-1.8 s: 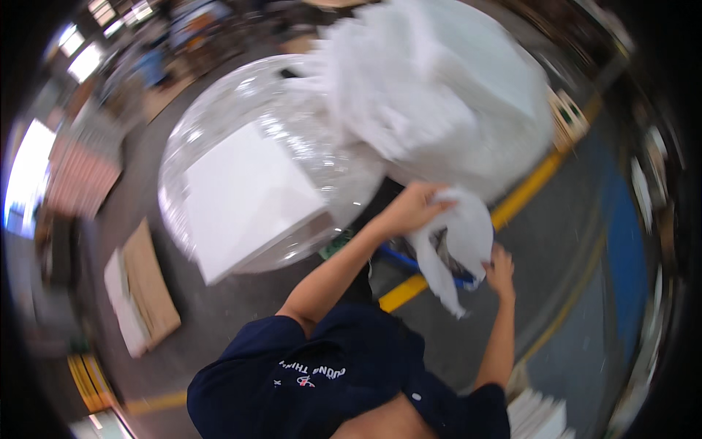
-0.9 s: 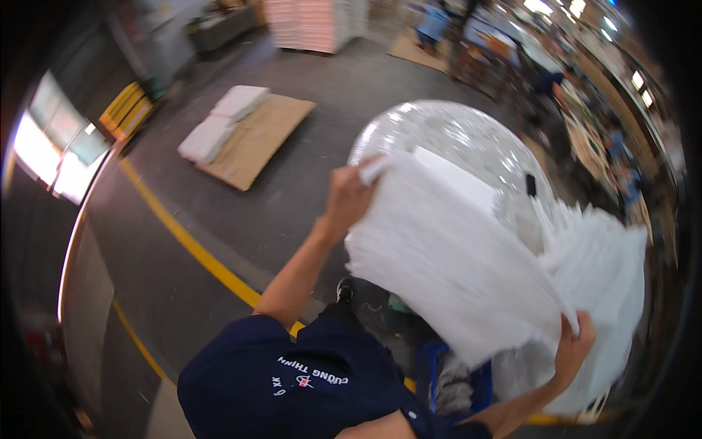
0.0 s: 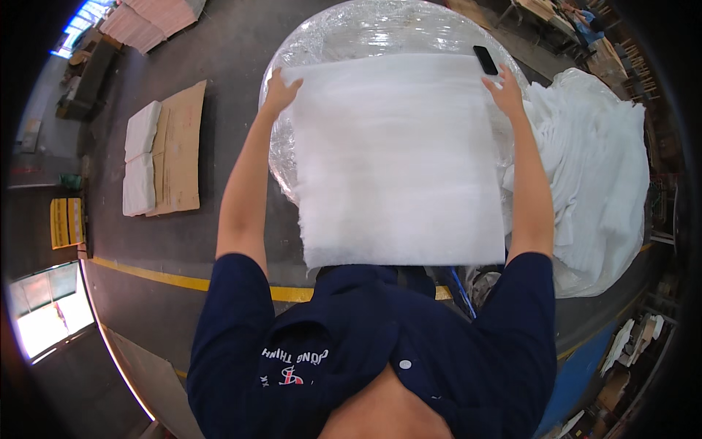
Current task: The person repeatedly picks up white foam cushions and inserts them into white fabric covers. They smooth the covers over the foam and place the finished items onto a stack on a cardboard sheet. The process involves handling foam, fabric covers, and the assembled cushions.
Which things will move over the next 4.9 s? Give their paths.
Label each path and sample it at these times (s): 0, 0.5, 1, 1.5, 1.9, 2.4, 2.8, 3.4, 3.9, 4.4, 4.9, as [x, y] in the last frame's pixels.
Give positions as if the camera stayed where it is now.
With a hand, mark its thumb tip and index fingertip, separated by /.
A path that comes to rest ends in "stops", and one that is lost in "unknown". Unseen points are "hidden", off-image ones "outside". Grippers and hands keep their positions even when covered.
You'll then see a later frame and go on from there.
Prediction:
white batting sheet: [397, 159] [395, 177] [396, 106] [428, 118] [423, 190] [443, 189] [440, 183] [419, 141] [428, 151] [406, 80] [390, 9]
left hand: [301, 76]/[281, 66] [317, 236]/[307, 235] [292, 66]/[304, 68] [275, 113]/[281, 116] [338, 218]/[347, 220] [373, 212]/[372, 204] [408, 136]/[399, 139] [321, 69]/[311, 72] [387, 181]/[410, 189] [327, 51]/[343, 52] outside
right hand: [485, 74]/[497, 65] [472, 226]/[481, 224] [499, 96]/[488, 93] [547, 166]/[542, 156] [500, 242]/[494, 228] [505, 233]/[501, 223] [488, 243]/[486, 237] [497, 203]/[489, 192] [496, 202]/[485, 185] [486, 56]/[481, 54] outside

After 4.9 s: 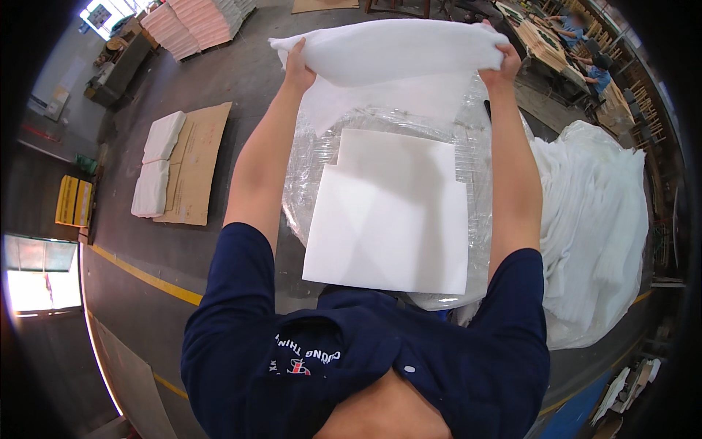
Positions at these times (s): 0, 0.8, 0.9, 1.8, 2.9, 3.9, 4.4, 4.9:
white batting sheet: [395, 60] [385, 208] [387, 209] [384, 209] [373, 172] [379, 200] [380, 199] [392, 193]
left hand: [304, 36]/[312, 35] [313, 238]/[308, 237] [315, 246]/[313, 240] [295, 173]/[276, 167] [349, 223]/[336, 216] [335, 247]/[326, 232] [335, 147]/[309, 141] [325, 174]/[315, 178]
right hand: [499, 43]/[481, 20] [470, 267]/[465, 257] [469, 266]/[467, 261] [463, 198]/[477, 190] [320, 200]/[309, 181] [441, 217]/[457, 203] [448, 163]/[464, 167] [475, 185]/[481, 181]

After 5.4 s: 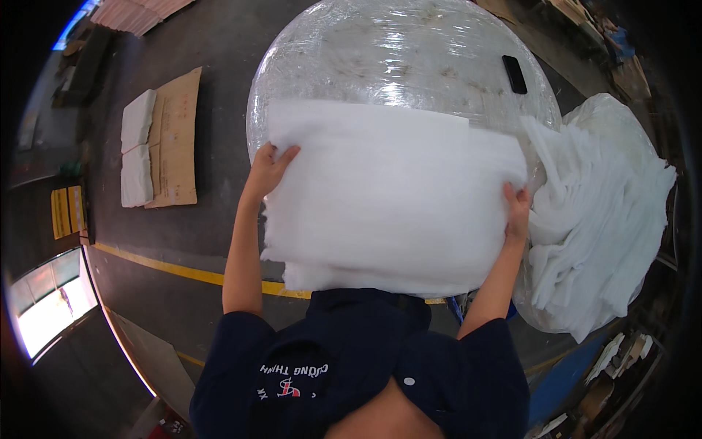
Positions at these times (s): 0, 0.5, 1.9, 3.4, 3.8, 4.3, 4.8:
white batting sheet: [389, 198] [386, 199] [388, 199] [389, 227] [391, 208] [389, 208] [387, 198]
left hand: [296, 148]/[287, 149] [309, 126]/[306, 129] [283, 134]/[291, 140] [296, 304]/[296, 288] [308, 290]/[307, 281] [268, 211]/[267, 203] [302, 106]/[302, 111]
right hand: [506, 185]/[508, 174] [481, 152]/[481, 154] [504, 153]/[496, 154] [472, 313]/[478, 303] [459, 299]/[464, 293] [506, 248]/[506, 241] [481, 124]/[476, 128]

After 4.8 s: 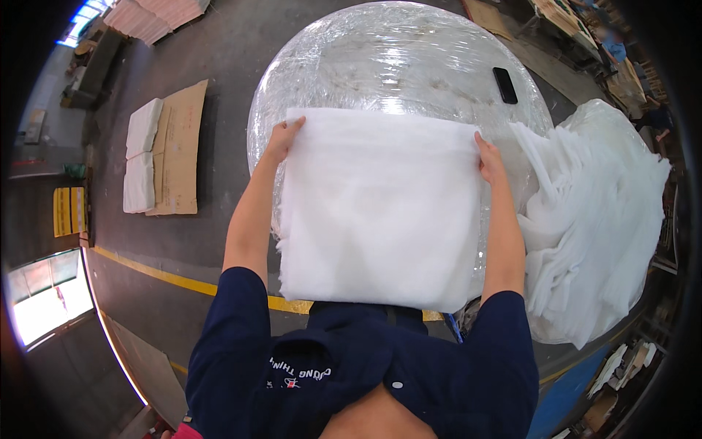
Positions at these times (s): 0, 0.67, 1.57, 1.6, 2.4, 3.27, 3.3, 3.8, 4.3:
left hand: [302, 115]/[302, 121] [318, 114]/[311, 108] [349, 118]/[320, 114] [353, 118]/[324, 114] [338, 136]/[311, 137] [349, 153]/[316, 146] [349, 154]/[315, 147] [348, 114]/[336, 111] [295, 258]/[291, 254]
right hand: [474, 132]/[470, 138] [465, 132]/[470, 133] [449, 127]/[464, 139] [444, 125]/[459, 138] [450, 143]/[464, 158] [440, 161]/[463, 167] [441, 162]/[463, 169] [436, 122]/[447, 128] [462, 274]/[469, 272]

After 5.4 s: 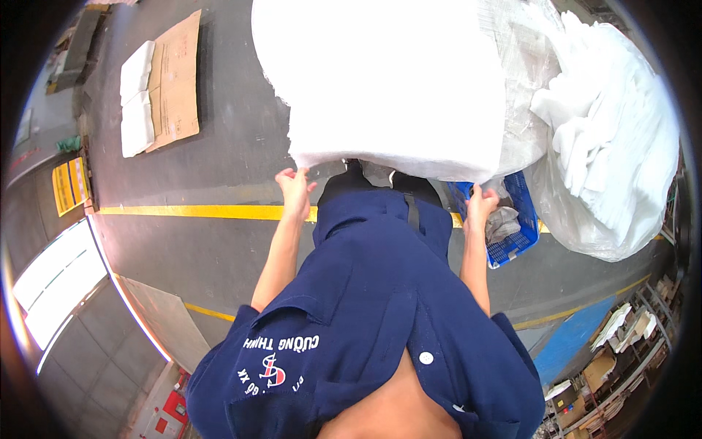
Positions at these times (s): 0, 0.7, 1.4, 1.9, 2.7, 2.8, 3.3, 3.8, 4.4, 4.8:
white batting sheet: [395, 82] [397, 71] [406, 67] [398, 78] stops
white notched foam cushion: hidden [396, 82] [407, 78] [386, 66] hidden hidden hidden hidden hidden hidden
off-white fabric cover: hidden hidden hidden hidden [515, 207] [515, 207] [520, 215] [534, 228] [498, 323] [466, 308]
left hand: [304, 165]/[298, 166] [359, 125]/[377, 128] [304, 129]/[326, 132] [285, 125]/[259, 108] [395, 98]/[402, 77] [422, 106]/[428, 81] [479, 130]/[471, 89] [457, 114]/[442, 79] [463, 235]/[457, 233] [461, 253]/[457, 258]
right hand: [478, 180]/[486, 188] [437, 129]/[416, 131] [500, 150]/[483, 146] [470, 130]/[500, 124] [400, 261]/[398, 262] [418, 262]/[420, 261] [484, 213]/[489, 215] [496, 208]/[496, 204] [520, 303]/[521, 301] [446, 289]/[467, 280]

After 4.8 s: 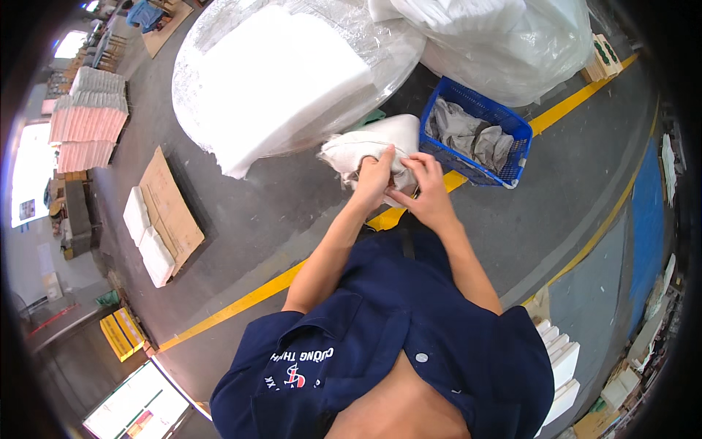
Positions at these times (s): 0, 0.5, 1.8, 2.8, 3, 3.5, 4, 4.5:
off-white fabric cover: [371, 148] [341, 167] [354, 181] [286, 199] [263, 219] [347, 200] [351, 206] [417, 227]
left hand: [390, 147]/[398, 159] [385, 174]/[364, 148] [250, 206]/[258, 192] [348, 205]/[350, 189] [322, 238]/[330, 221] [384, 205]/[395, 209] [310, 222]/[320, 209] [329, 228]/[339, 220]
right hand: [397, 185]/[407, 158] [385, 146]/[373, 153] [512, 77]/[511, 72] [397, 141]/[369, 145] [342, 180]/[332, 165] [435, 218]/[405, 174] [533, 170]/[520, 153] [546, 159]/[525, 144]

